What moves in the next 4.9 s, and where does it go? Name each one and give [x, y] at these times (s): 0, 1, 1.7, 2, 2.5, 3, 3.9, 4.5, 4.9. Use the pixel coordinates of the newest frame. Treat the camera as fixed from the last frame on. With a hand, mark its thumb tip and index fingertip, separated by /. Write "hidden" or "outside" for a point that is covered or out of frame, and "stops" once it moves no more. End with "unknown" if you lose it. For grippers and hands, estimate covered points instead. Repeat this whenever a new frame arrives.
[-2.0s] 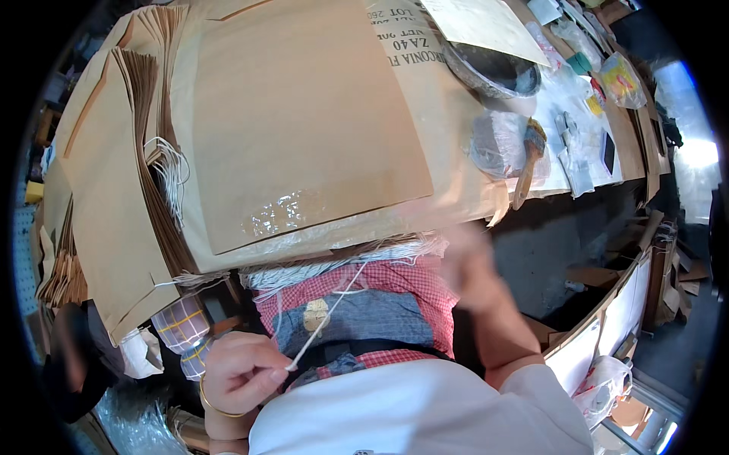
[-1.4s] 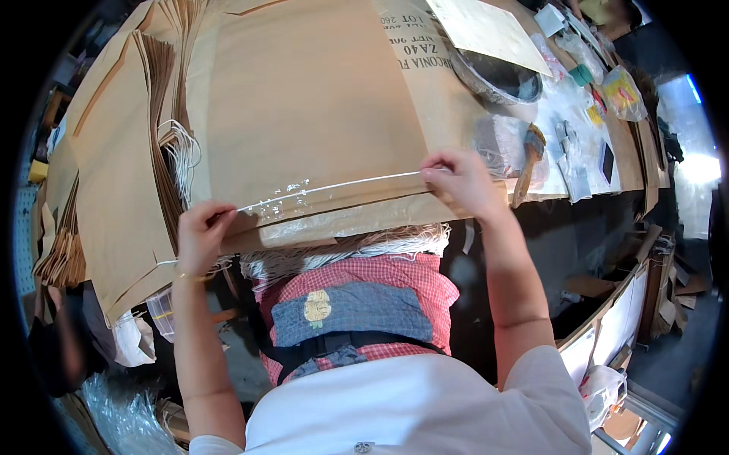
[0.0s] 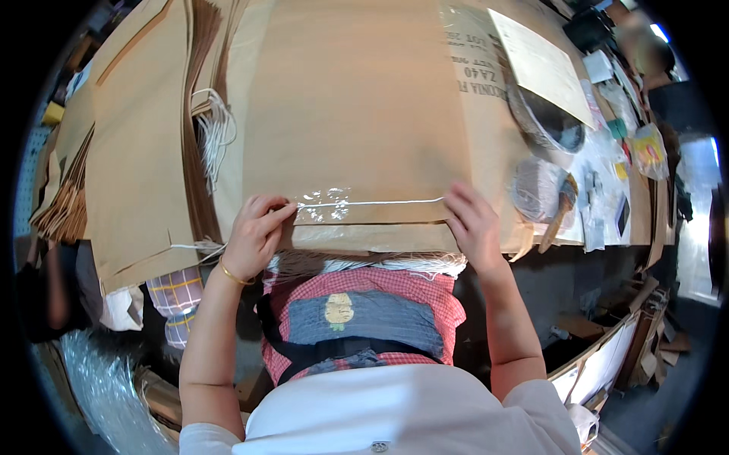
brown paper bag: [355, 97] [357, 96] [368, 84] [353, 110] [107, 151] [141, 137] stops
wooden glue brush: [558, 212] [558, 212] [558, 212] [558, 212] [558, 212] [561, 194] [582, 124] [533, 156] [331, 214]
left hand: [277, 226]/[293, 207] [307, 246]/[264, 185] [263, 207]/[233, 176] [285, 231]/[280, 237] [91, 277]/[98, 275] [108, 281]/[103, 277] [311, 269]/[311, 262] [296, 284]/[296, 279] [280, 282]/[275, 276]
right hand: [451, 202]/[453, 196] [437, 210]/[464, 178] [482, 193]/[485, 183] [492, 217]/[491, 210] [227, 205]/[223, 197] [543, 201]/[538, 180] [579, 113]/[580, 125] [546, 153]/[544, 153] [323, 220]/[321, 206]

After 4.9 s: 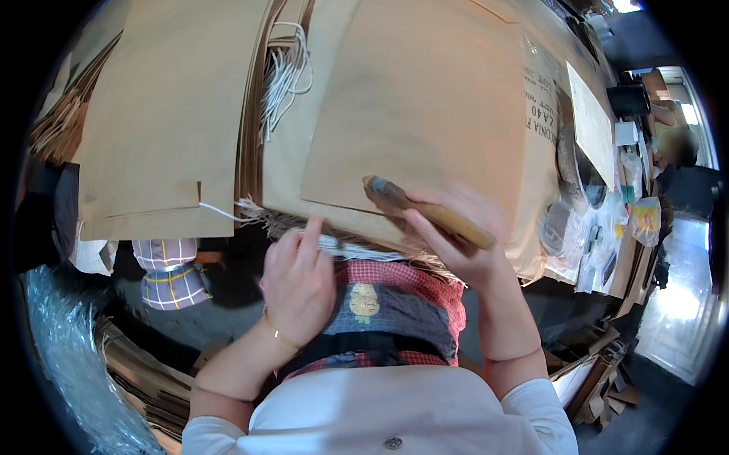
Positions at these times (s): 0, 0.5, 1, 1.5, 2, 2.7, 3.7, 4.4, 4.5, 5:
brown paper bag: [416, 108] [416, 108] [416, 108] [416, 108] [416, 108] [416, 108] [427, 98] [434, 98] stops
wooden glue brush: [424, 212] [452, 205] [525, 221] [573, 253] stops
white string: hidden hidden hidden [420, 293] [456, 219] [440, 204] hidden hidden hidden hidden
left hand: [322, 265]/[319, 257] [334, 240]/[331, 229] [328, 238]/[328, 226] [361, 337]/[357, 337] [321, 185]/[324, 183] [324, 188]/[333, 179] [328, 173]/[318, 151] [352, 210]/[320, 143] [347, 205]/[321, 144] [343, 203]/[328, 161]
right hand: [413, 215]/[417, 200] [440, 203]/[443, 201] [522, 212]/[517, 215] [484, 274]/[481, 257] [527, 244]/[524, 239] [501, 228]/[509, 219] [491, 199]/[509, 183] [494, 210]/[508, 207] [492, 208]/[505, 205] [502, 226]/[515, 216]

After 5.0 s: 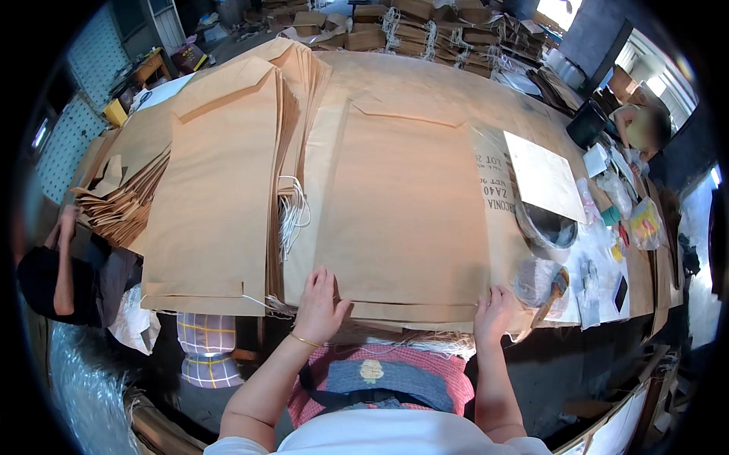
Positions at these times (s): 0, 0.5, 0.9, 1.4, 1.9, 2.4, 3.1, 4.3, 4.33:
brown paper bag: [404, 207] [408, 227] [221, 184] stops
brown paper bag: hidden hidden [390, 224] [390, 224] [417, 220] [406, 213] stops
wooden glue brush: [551, 297] [551, 297] [551, 297] [551, 297] [582, 272] [578, 222] [438, 284] [536, 271] [551, 270]
left hand: [345, 300]/[330, 271] [334, 304]/[328, 306] [140, 286]/[146, 290] [240, 309]/[232, 302] [358, 304]/[374, 286] [341, 346]/[341, 338] [331, 323]/[330, 317] [333, 310]/[333, 304] [335, 309]/[335, 304]
right hand: [485, 297]/[493, 285] [492, 313]/[490, 315] [317, 267]/[311, 264] [508, 308]/[504, 289] [577, 273]/[578, 274] [571, 212]/[576, 227] [434, 289]/[435, 277] [545, 269]/[540, 266] [552, 273]/[550, 268]

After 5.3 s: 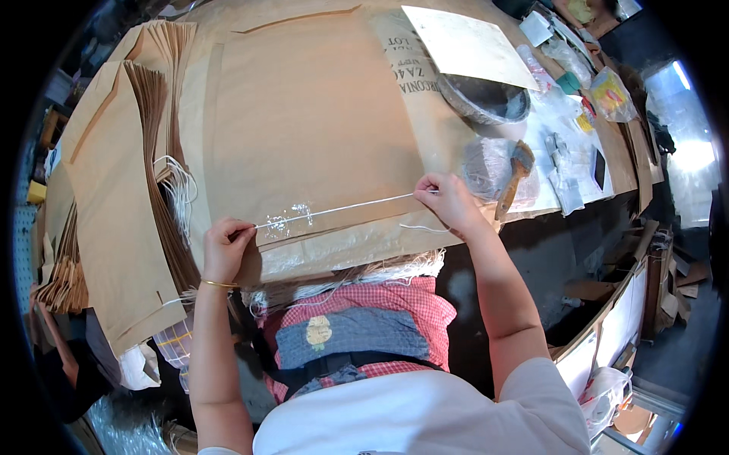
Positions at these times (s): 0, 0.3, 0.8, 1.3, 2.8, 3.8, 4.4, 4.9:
brown paper bag: [310, 127] [310, 127] [310, 124] [301, 128] [301, 137] [112, 213] stops
wooden glue brush: [515, 179] [515, 179] [515, 179] [515, 179] [515, 179] [515, 179] [545, 188] [281, 221]
left hand: [252, 230]/[250, 227] [250, 233]/[246, 230] [258, 241]/[267, 225] [256, 224]/[248, 224] [253, 250]/[251, 250] [101, 334]/[101, 335] [304, 297]/[304, 293] [259, 292]/[255, 285]
right hand: [420, 193]/[421, 191] [424, 196]/[432, 185] [424, 199]/[429, 179] [400, 187]/[402, 179] [442, 205]/[440, 205] [287, 266]/[276, 256] [540, 187]/[543, 183] [264, 223]/[271, 224]

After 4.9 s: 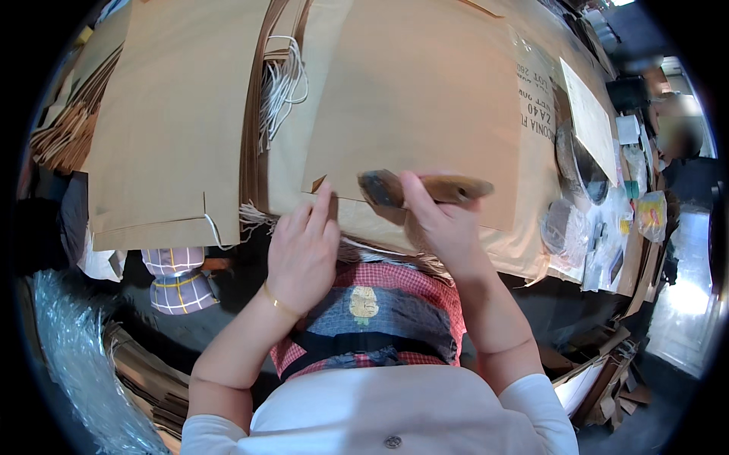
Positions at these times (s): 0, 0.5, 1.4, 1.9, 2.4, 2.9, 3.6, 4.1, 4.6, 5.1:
brown paper bag: [416, 102] [416, 102] [416, 102] [416, 102] [416, 102] [416, 102] [426, 92] [424, 94] [431, 97] [454, 128]
wooden glue brush: [424, 188] [507, 209] [470, 205] [574, 237] stops
white string: hidden [362, 243] [359, 241] [390, 261] [446, 217] [431, 193] [423, 192] hidden hidden hidden
left hand: [330, 241]/[326, 231] [334, 225]/[328, 218] [323, 221]/[319, 217] [339, 269]/[329, 275] [305, 188]/[312, 186] [326, 175]/[322, 158] [345, 209]/[354, 179] [348, 172]/[346, 152] [351, 204]/[318, 141] [349, 219]/[344, 211]
right hand: [406, 180]/[405, 183] [501, 194]/[504, 207] [464, 195]/[459, 205] [562, 261]/[564, 245] [521, 242]/[516, 237] [496, 212]/[509, 205] [482, 216]/[484, 206] [477, 192]/[488, 170] [491, 203]/[511, 195] [513, 249]/[511, 243]

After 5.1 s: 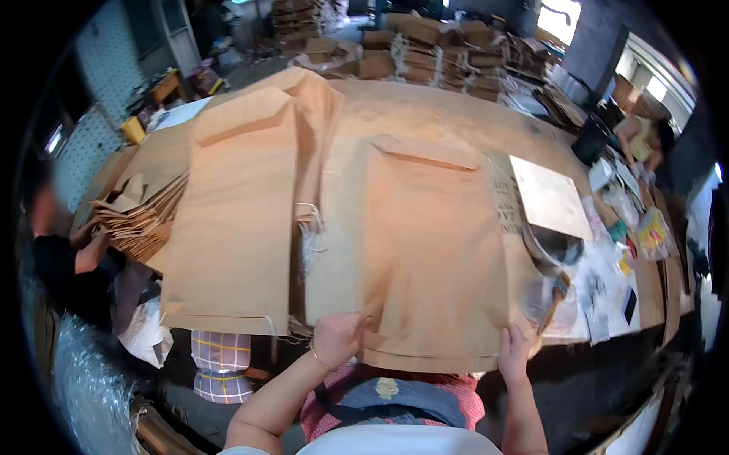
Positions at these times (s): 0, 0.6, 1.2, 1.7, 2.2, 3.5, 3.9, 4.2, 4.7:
brown paper bag: [435, 253] [221, 216] [239, 215] [239, 215] [239, 215] hidden hidden hidden hidden
bundle of white strings: [412, 356] [412, 356] [412, 356] [412, 356] [426, 361] outside outside outside outside
left hand: [365, 325]/[362, 320] [160, 291]/[161, 301] [152, 295]/[145, 286] [408, 381]/[416, 351] [483, 367]/[479, 365] [345, 349]/[355, 336] [428, 358]/[440, 349] [435, 370]/[444, 361] outside
right hand: [505, 332]/[503, 329] [294, 297]/[289, 295] [303, 343]/[303, 314] [465, 409]/[472, 407] [483, 370]/[476, 365] unknown

